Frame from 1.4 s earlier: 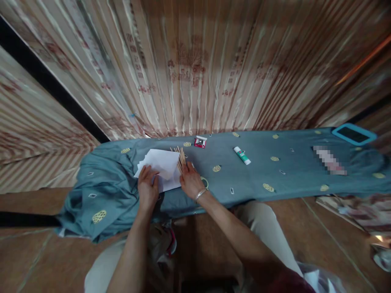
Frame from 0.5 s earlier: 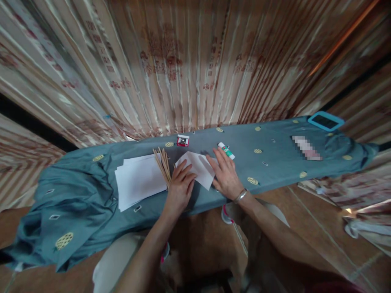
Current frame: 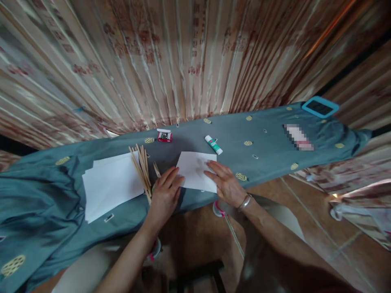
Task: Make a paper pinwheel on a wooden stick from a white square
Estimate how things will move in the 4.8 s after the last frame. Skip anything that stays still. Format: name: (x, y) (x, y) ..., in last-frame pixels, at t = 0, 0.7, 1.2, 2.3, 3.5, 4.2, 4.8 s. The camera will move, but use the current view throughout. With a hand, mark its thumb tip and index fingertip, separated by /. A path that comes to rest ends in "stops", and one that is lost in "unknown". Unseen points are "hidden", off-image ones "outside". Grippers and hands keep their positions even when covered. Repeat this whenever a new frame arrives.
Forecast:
white paper square: (197, 171) (201, 169) (205, 166) (201, 165) (203, 166) (206, 169) (206, 169)
left hand: (178, 185)/(184, 179) (198, 187)/(202, 175) (193, 181)/(198, 168) (209, 196)/(204, 176) (210, 196)/(201, 176) (203, 195)/(205, 179) (204, 196)/(205, 180)
right hand: (216, 183)/(202, 174) (208, 186)/(203, 183) (211, 171)/(213, 156) (209, 176)/(203, 169) (207, 192)/(202, 179) (234, 193)/(231, 185) (227, 190)/(219, 180)

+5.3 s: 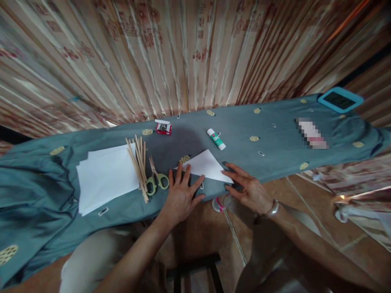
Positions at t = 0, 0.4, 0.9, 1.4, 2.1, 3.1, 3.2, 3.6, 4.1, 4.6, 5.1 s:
white paper square: (206, 166) (206, 166) (207, 172) (199, 176) (215, 180) (211, 176) (211, 176) (212, 176) (212, 175) (205, 153) (195, 166)
left hand: (202, 194)/(204, 176) (203, 194)/(204, 177) (206, 201)/(207, 181) (209, 206)/(207, 185) (205, 209)/(202, 186) (198, 197)/(190, 176) (198, 197)/(191, 176) (197, 196)/(190, 176) (197, 196)/(190, 176) (197, 181)/(183, 154) (187, 186)/(194, 167)
right hand: (227, 185)/(221, 173) (233, 183)/(222, 174) (227, 184)/(220, 185) (189, 170)/(188, 174) (201, 165)/(205, 175) (212, 173)/(210, 157) (214, 169)/(212, 157) (216, 164)/(213, 157) (216, 162)/(214, 156) (209, 157)/(204, 146) (194, 188)/(190, 161)

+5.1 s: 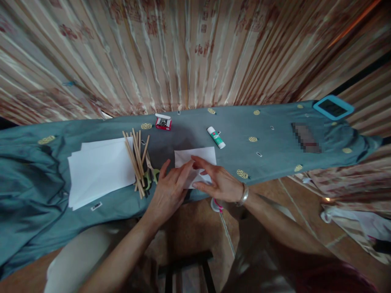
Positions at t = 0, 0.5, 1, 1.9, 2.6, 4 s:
white paper square: (195, 163) (195, 170) (197, 172) (190, 165) (186, 164) (186, 163)
left hand: (185, 183)/(194, 163) (177, 181)/(184, 178) (192, 191)/(194, 185) (181, 184)/(182, 166) (204, 199)/(200, 176) unknown
right hand: (193, 185)/(191, 157) (218, 180)/(201, 167) (214, 182)/(207, 182) (196, 157)/(195, 159) (194, 155)/(192, 155) (194, 155)/(192, 155)

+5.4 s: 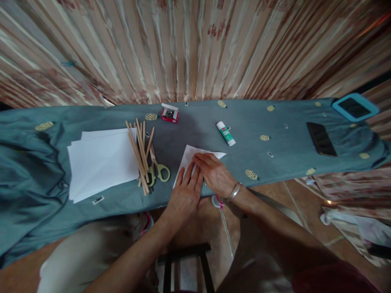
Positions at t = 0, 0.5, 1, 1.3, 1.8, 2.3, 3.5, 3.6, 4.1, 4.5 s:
left hand: (207, 196)/(202, 172) (206, 198)/(203, 173) (192, 210)/(193, 186) (190, 211)/(192, 187) (188, 209)/(191, 188) (188, 208)/(191, 188) (177, 212)/(184, 193) (175, 213)/(182, 195) (176, 210)/(184, 189) (179, 205)/(186, 184)
right hand: (200, 170)/(190, 160) (197, 163)/(188, 155) (189, 173)/(187, 156) (187, 178)/(188, 155) (211, 161)/(210, 146) (222, 155)/(215, 146) (226, 157)/(215, 146) (226, 157)/(215, 146) (204, 158)/(202, 146) (197, 160)/(194, 145)

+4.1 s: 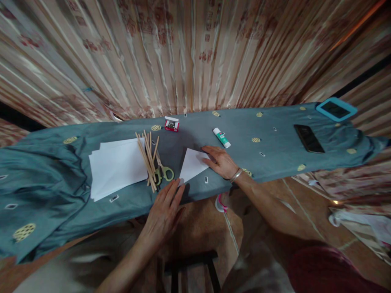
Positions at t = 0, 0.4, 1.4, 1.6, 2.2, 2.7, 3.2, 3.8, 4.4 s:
white paper square: (194, 164) (192, 164) (194, 148) (194, 149) (195, 150) (195, 150) (195, 150) (202, 147) (185, 141)
green-handled scissors: (161, 169) (161, 169) (161, 169) (161, 169) (164, 172) (167, 175) (183, 184) (188, 190) (199, 187)
left hand: (181, 205)/(187, 185) (183, 202)/(188, 181) (191, 177)/(192, 156) (187, 174)/(187, 156) (177, 162)/(180, 151) (159, 166)/(163, 158) (175, 160)/(176, 151) (192, 160)/(190, 143) (180, 158)/(186, 154)
right hand: (203, 159)/(201, 150) (197, 162)/(194, 149) (206, 158)/(202, 157) (203, 160)/(201, 157) (174, 194)/(176, 197) (168, 192)/(167, 186) (181, 201)/(185, 185) (192, 197)/(190, 187) (205, 192)/(203, 188)

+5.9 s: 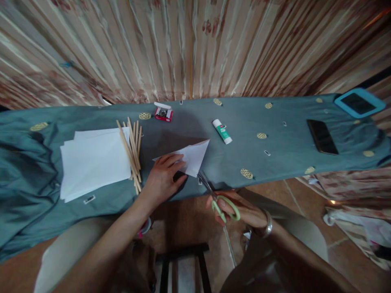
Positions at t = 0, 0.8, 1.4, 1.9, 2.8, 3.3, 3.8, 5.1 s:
green-handled scissors: (216, 197) (211, 195) (208, 194) stops
left hand: (185, 174)/(187, 166) (189, 173)/(191, 171) (193, 177)/(196, 176) stops
right hand: (217, 201)/(209, 213) (211, 198)/(203, 209) (205, 197)/(199, 207) stops

